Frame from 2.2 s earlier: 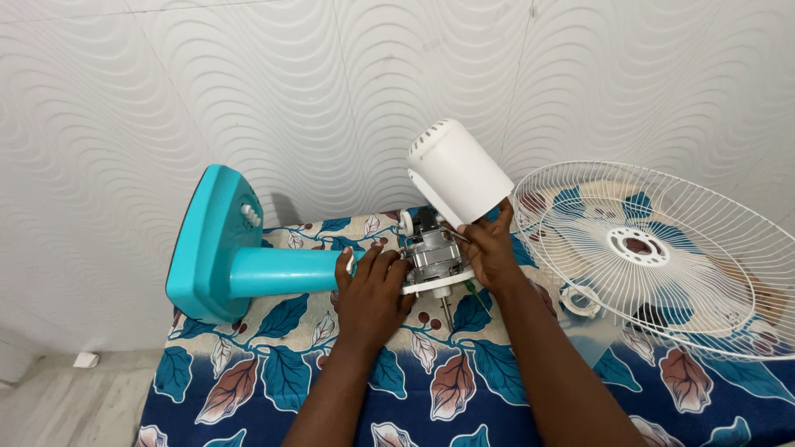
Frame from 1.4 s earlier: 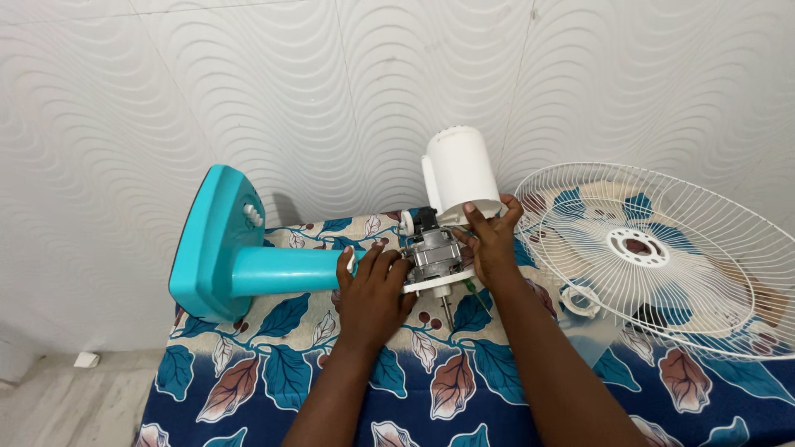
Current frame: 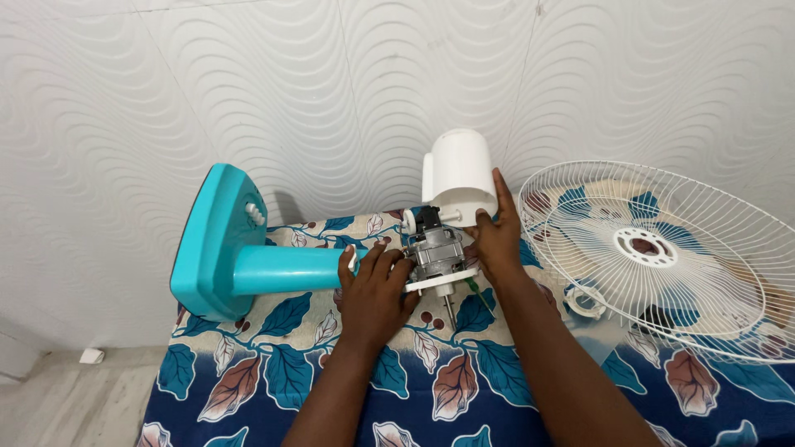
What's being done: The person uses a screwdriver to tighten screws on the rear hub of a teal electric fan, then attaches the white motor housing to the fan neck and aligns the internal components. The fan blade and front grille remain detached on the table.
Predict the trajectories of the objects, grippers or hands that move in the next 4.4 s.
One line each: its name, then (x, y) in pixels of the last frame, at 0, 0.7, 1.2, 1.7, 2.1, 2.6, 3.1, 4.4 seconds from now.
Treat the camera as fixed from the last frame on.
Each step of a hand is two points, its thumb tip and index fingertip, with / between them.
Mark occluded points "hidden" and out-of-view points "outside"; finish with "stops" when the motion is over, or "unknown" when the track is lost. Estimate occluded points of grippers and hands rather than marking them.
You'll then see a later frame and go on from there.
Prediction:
teal table fan body with motor: (270, 269) (268, 268) (266, 269) (268, 270) (268, 269) (267, 269) (265, 263) (244, 228)
white plastic motor housing: (460, 174) (454, 190) (453, 189) (454, 193) (455, 194) (434, 198) (434, 210) (425, 215)
left hand: (415, 294)/(409, 262) (414, 296)/(409, 263) (413, 296)/(408, 263) (412, 295)/(408, 262) (414, 294)/(409, 264) (414, 295)/(408, 265) (411, 286)/(405, 261) (383, 257)/(358, 229)
right hand: (478, 214)/(495, 171) (465, 242)/(490, 185) (477, 235)/(491, 187) (473, 224)/(500, 194) (468, 214)/(494, 199) (452, 225)/(469, 188) (456, 233)/(466, 192) (451, 222)/(446, 218)

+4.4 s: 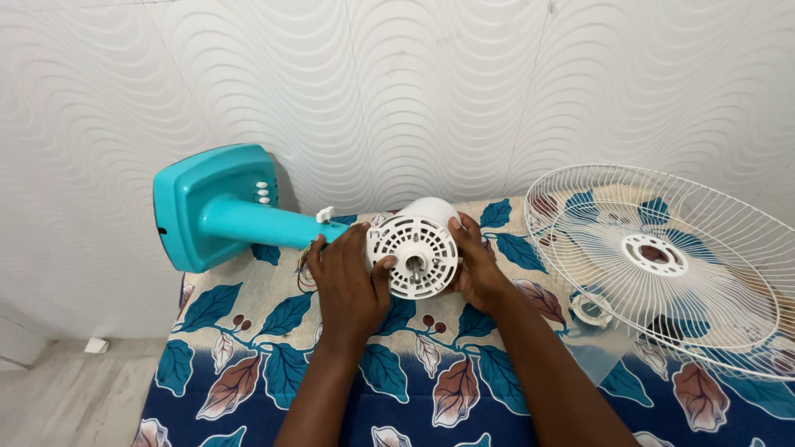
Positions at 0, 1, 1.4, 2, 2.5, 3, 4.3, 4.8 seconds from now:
teal table fan body with motor: (248, 222) (260, 184) (256, 180) (237, 185) (230, 193) (226, 177) (232, 197) (246, 206)
white plastic motor housing: (431, 214) (412, 289) (407, 290) (405, 285) (410, 286) (408, 287) (413, 288) (418, 290)
left hand: (388, 256)/(364, 226) (384, 196)/(381, 199) (290, 228)/(294, 235) (302, 193)/(300, 193) (304, 191)/(284, 192) (302, 179)/(281, 189) (300, 212)/(324, 192) (296, 215)/(316, 197)
right hand: (458, 222)/(452, 217) (467, 257)/(453, 204) (415, 282)/(423, 220) (427, 264)/(437, 218) (425, 266)/(437, 220) (419, 268)/(435, 226) (425, 265)/(443, 221) (432, 263)/(448, 222)

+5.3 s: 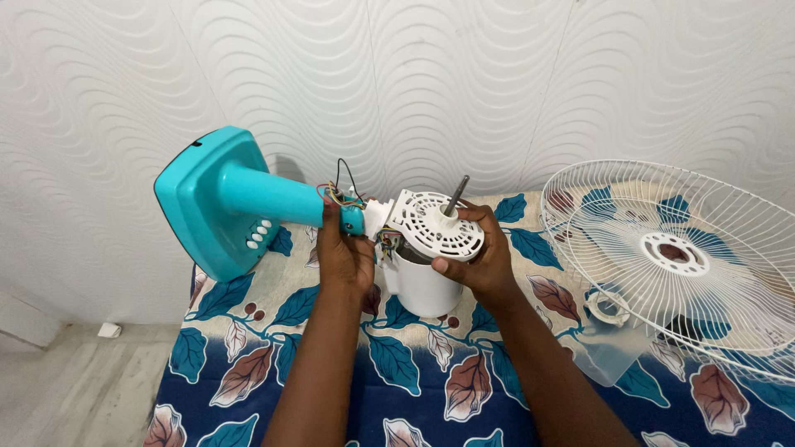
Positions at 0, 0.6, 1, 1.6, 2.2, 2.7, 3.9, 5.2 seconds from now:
left hand: (329, 201)/(339, 191) (347, 209)/(368, 198) (354, 211)/(382, 200) (351, 233)/(392, 212) (356, 233)/(375, 224) (376, 242)/(369, 217) (346, 219)/(339, 212) (357, 225)/(365, 211)
right hand: (436, 262)/(454, 217) (431, 266)/(463, 197) (427, 268)/(457, 203) (430, 265)/(451, 208) (432, 263)/(450, 209) (432, 262)/(451, 210) (429, 265)/(460, 214) (428, 263)/(470, 191)

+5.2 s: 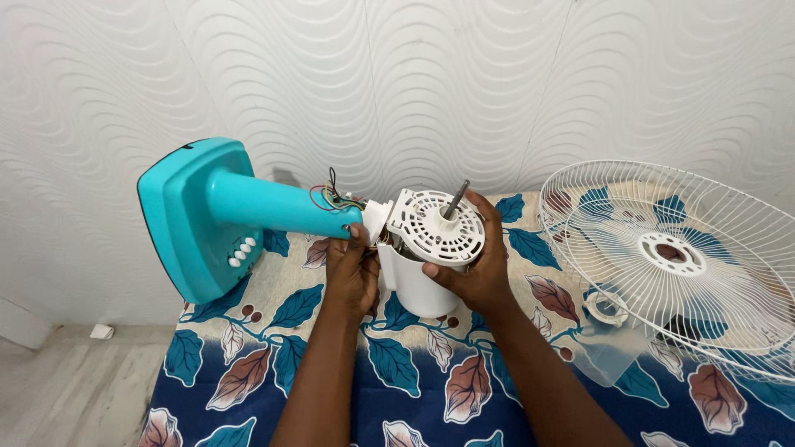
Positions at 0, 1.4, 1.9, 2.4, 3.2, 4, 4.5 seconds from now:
teal table fan body with motor: (251, 202) (249, 204) (252, 200) (258, 197) (263, 192) (269, 187) (271, 187)
left hand: (354, 228)/(362, 213) (378, 240)/(386, 224) (396, 246)/(401, 223) (399, 247)/(394, 217) (416, 252)/(393, 216) (378, 238)/(395, 226) (404, 246)/(399, 222)
right hand: (426, 267)/(469, 194) (428, 266)/(460, 208) (426, 266)/(461, 208) (427, 262)/(462, 208) stops

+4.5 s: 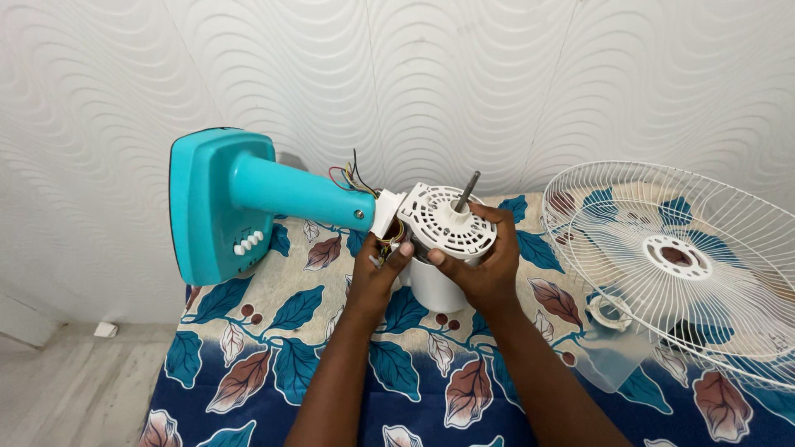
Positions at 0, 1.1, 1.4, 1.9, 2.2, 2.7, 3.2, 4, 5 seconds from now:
teal table fan body with motor: (272, 187) (257, 205) (257, 205) (257, 206) (257, 207) (257, 209) (254, 209) (255, 208) (248, 212)
left hand: (407, 247)/(401, 223) (399, 233)/(400, 221) (404, 246)/(406, 226) (412, 251)/(408, 228) (413, 254)/(408, 228) (409, 254)/(409, 229) (419, 250)/(407, 222) (401, 228)/(407, 224) (415, 252)/(410, 226)
right hand: (434, 256)/(470, 211) (439, 265)/(467, 211) (445, 262)/(472, 195) (450, 256)/(472, 194) (448, 255)/(470, 194) (440, 260)/(450, 188) (437, 210)/(436, 197) (438, 209)/(436, 198) (431, 210)/(433, 195)

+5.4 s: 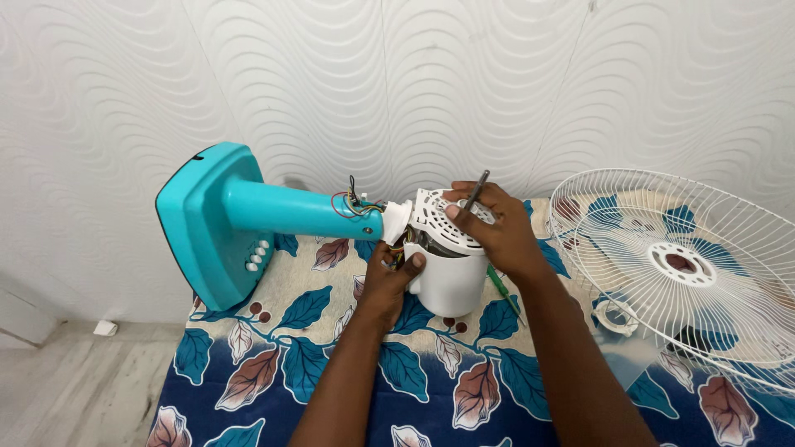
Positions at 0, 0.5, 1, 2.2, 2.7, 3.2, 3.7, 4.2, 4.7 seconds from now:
teal table fan body with motor: (266, 207) (261, 209) (271, 206) (261, 191) (251, 239) (266, 226) (267, 229) (281, 216) (286, 213)
white plastic motor housing: (450, 283) (442, 286) (443, 285) hidden (467, 236) (455, 250) (454, 241) (474, 231) (474, 232)
left hand: (421, 255)/(409, 229) (346, 234)/(370, 208) (331, 214)/(344, 210) (337, 195)/(353, 216) (321, 238)/(342, 236) (322, 240)/(347, 230) (319, 242)/(335, 223) (334, 241)/(351, 228) (414, 257)/(366, 233)
right hand: (452, 211)/(449, 199) (484, 222)/(477, 201) (483, 249)/(484, 213) (468, 251)/(476, 207) (494, 234)/(467, 217) (482, 221)/(486, 228) (466, 224)/(488, 210) (486, 224)/(501, 202) (496, 229)/(499, 204)

